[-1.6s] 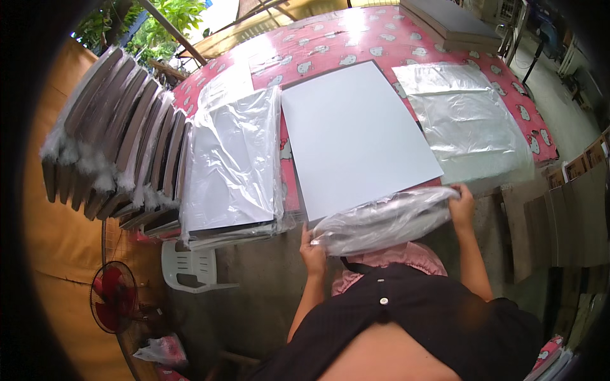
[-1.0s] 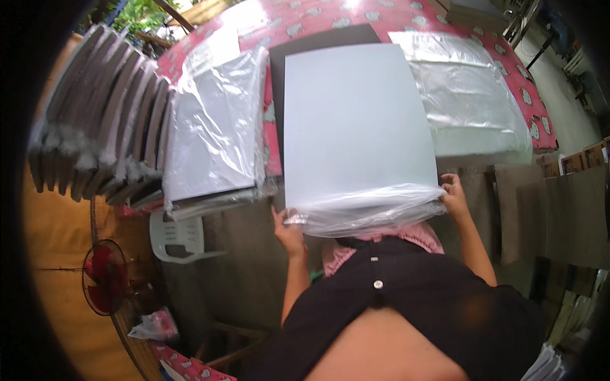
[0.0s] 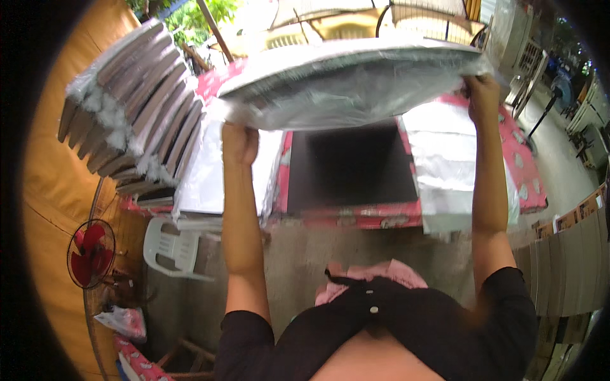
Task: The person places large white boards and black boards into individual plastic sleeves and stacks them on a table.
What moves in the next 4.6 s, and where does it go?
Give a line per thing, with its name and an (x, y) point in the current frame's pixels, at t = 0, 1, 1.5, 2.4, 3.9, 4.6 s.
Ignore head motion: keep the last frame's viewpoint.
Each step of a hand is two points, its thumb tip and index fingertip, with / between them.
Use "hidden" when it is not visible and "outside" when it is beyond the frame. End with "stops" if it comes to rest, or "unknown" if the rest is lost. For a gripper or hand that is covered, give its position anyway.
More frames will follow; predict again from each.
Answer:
large board, white front and black back: (351, 71) (345, 113) (371, 203) (350, 173) (280, 143) (280, 143)
clear plastic sleeve: (353, 90) (343, 72) (357, 144) (348, 169) (280, 143) (280, 143)
left hand: (238, 107)/(242, 96) (262, 103)/(254, 95) (308, 183)/(288, 164) (300, 224)/(299, 218) (452, 197)/(466, 161) (440, 151)/(445, 144)
right hand: (463, 73)/(462, 77) (425, 90)/(422, 86) (417, 171)/(422, 152) (415, 265)/(417, 237) (473, 173)/(472, 173) (480, 183)/(483, 172)

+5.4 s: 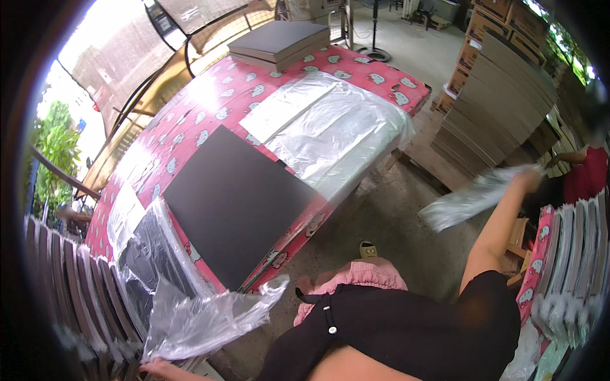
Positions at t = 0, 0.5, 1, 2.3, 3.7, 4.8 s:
clear plastic sleeve: (210, 319) (229, 299) (272, 273) (238, 348) (309, 231) (281, 237)
clear plastic sleeve: (472, 198) (327, 119) (346, 122) (331, 113) stops
left hand: (147, 308)/(148, 303) (264, 258)/(268, 256) (302, 242)/(308, 242) outside/(211, 379) (244, 302)/(251, 289) (238, 274)/(241, 278)
right hand: (534, 164)/(531, 162) (349, 168)/(334, 134) (342, 147)/(346, 128) (268, 298)/(271, 303) (323, 178)/(323, 188) (313, 186)/(315, 173)

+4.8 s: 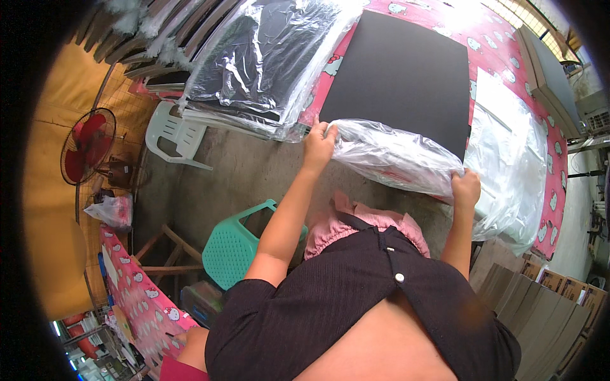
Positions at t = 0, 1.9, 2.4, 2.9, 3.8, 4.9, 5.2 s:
large board, black front and white back: (402, 86) outside (362, 19) (373, 1) (379, 141) (457, 172) (464, 180)
clear plastic sleeve: (396, 157) outside outside outside (387, 87) (505, 155) (503, 159)
left hand: (335, 126)/(331, 130) outside (285, 1)/outside (274, 4)/outside (333, 111)/(305, 90) (438, 102)/(443, 87) (414, 100)/(423, 90)

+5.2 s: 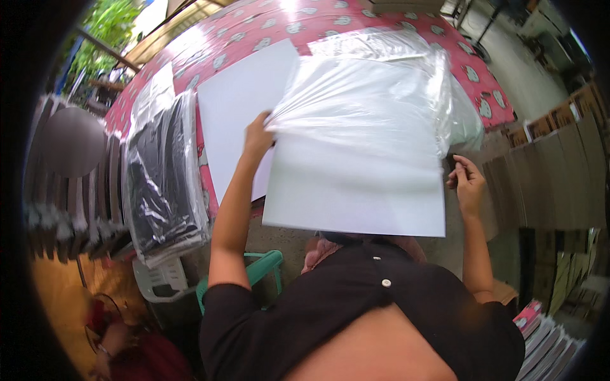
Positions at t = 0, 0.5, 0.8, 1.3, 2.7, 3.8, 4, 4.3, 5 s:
large board, black front and white back: (357, 148) (302, 166) (272, 174) (247, 190) (148, 202) stops
clear plastic sleeve: (357, 105) (288, 130) (264, 157) (246, 188) (148, 202) stops
clear plastic sleeve: (443, 95) (443, 95) (443, 95) (443, 95) (443, 95) (310, 187) (280, 201) (253, 210) (301, 215)
left hand: (267, 129)/(268, 113) (227, 193)/(217, 176) (223, 242)/(213, 225) (231, 275)/(224, 265) (189, 210)/(178, 203) (261, 178)/(265, 174) (189, 203)/(190, 200) (159, 221)/(159, 223) (215, 237)/(212, 227)
right hand: (458, 163)/(453, 156) (350, 160)/(339, 131) (382, 159)/(374, 141) (382, 219)/(375, 201) (314, 187)/(321, 166) (299, 159)/(281, 106) (303, 152)/(299, 143) (309, 160)/(309, 153) (398, 143)/(386, 140)

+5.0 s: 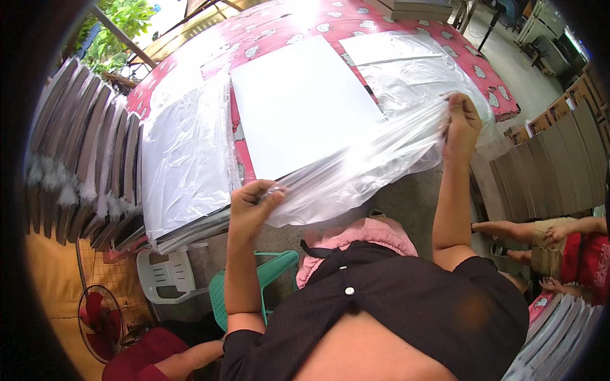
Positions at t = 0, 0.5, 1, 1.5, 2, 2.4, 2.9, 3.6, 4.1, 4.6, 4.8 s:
large board, white front and black back: (300, 105) (300, 105) (300, 105) (300, 105) (300, 105) (300, 105) (300, 105) (306, 137) (250, 19) (265, 31) (288, 80)
clear plastic sleeve: (362, 167) (279, 188) (299, 188) (318, 191) (326, 185) (327, 185) (336, 170) (340, 207) outside (262, 18) (271, 36)
left hand: (271, 184)/(269, 173) (233, 196)/(235, 193) (193, 207)/(195, 195) (191, 219)/(203, 203) (221, 197)/(216, 188) (241, 191)/(251, 185) (273, 173)/(271, 178) (249, 213)/(246, 205) (126, 48)/(130, 47) (193, 79)/(188, 79) (203, 81)/(192, 83)
right hand: (450, 95)/(440, 95) (409, 128)/(399, 128) (385, 165)/(384, 160) (399, 173)/(392, 178) (405, 166)/(397, 166) (397, 151)/(393, 148) (392, 126)/(394, 123) (412, 152)/(405, 146) outside (364, 6)/(363, 7) (358, 14)/(359, 18)

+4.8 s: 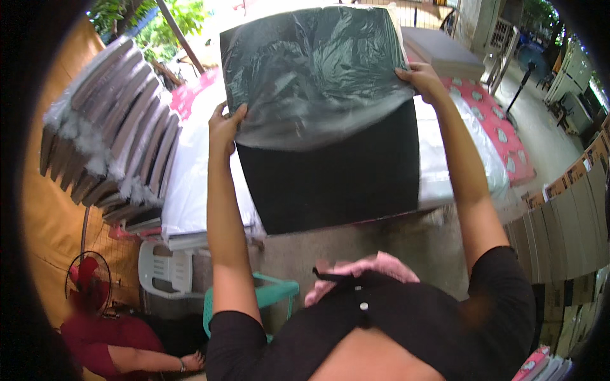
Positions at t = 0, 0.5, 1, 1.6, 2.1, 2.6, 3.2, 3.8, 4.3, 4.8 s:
large board, white front and black back: (324, 124) (340, 206) (339, 199) (229, 184) (203, 186) (209, 182) stops
clear plastic sleeve: (316, 78) (331, 149) (339, 200) (230, 183) (203, 185) (209, 182) stops
clear plastic sleeve: hidden hidden hidden hidden hidden (431, 138) (431, 138) (431, 138) (431, 138) (396, 147)
left hand: (249, 108)/(238, 105) (276, 184)/(260, 173) (267, 271)/(258, 258) (189, 217)/(167, 221) (243, 231)/(214, 220) (271, 207)/(240, 196) (345, 183)/(327, 172) (315, 205)/(299, 198) (307, 210)/(289, 201) (358, 204)/(324, 165)
right hand: (396, 71)/(398, 74) (392, 162)/(401, 145) (431, 254)/(426, 238) (338, 214)/(337, 202) (248, 205)/(253, 192) (418, 167)/(423, 164) (459, 171)/(459, 166) (450, 158)/(449, 154) (437, 148)/(436, 147) (351, 169)/(350, 177)

